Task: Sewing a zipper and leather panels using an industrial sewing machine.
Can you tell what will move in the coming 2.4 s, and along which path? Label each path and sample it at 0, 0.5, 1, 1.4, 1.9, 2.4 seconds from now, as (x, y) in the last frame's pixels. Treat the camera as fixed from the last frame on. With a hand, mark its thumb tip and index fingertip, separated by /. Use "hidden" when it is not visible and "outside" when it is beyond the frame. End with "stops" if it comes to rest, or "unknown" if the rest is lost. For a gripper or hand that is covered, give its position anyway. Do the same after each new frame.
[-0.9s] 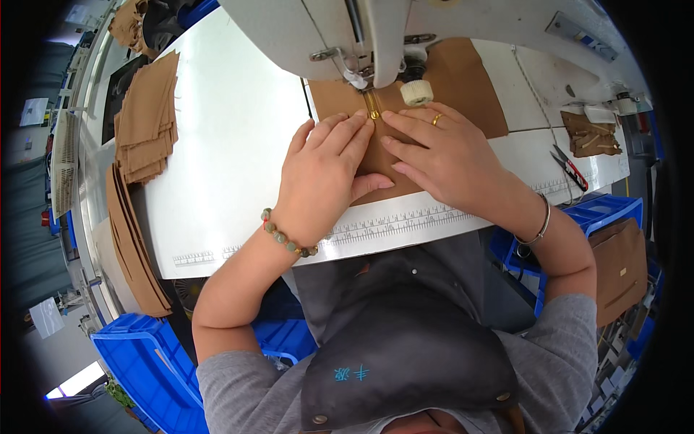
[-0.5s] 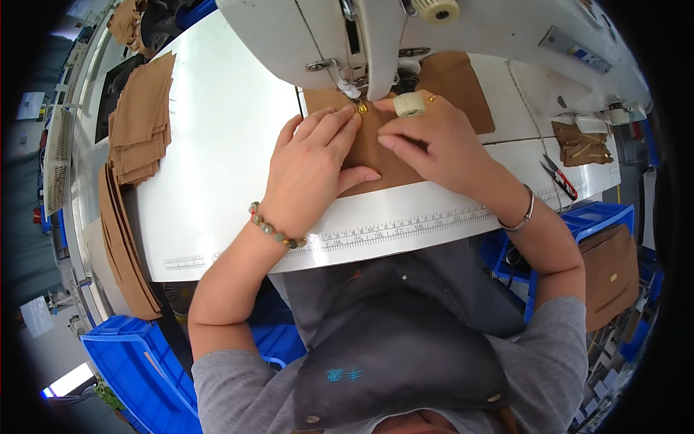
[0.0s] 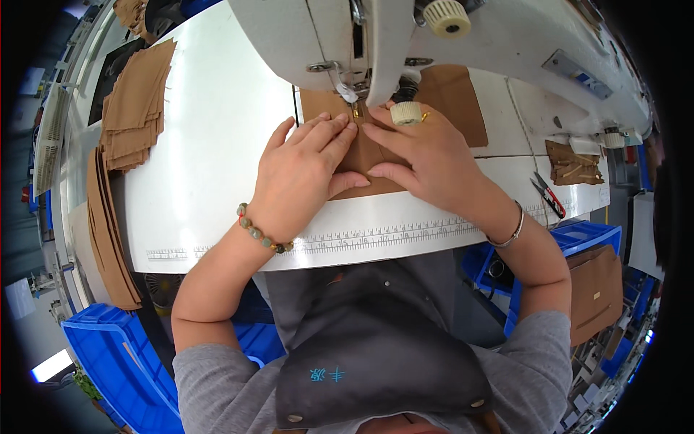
brown leather panel with gold zipper: (375, 119) (373, 109) (373, 106) stops
left hand: (360, 181)/(350, 125) (358, 164)/(346, 113) (357, 160)/(348, 114) (361, 164)/(348, 114) (367, 169)/(348, 111) (363, 164)/(347, 110)
right hand: (375, 164)/(375, 126) (375, 159)/(373, 121) (375, 154)/(368, 114) (375, 153)/(372, 116) (376, 154)/(372, 115) (384, 140)/(386, 101)

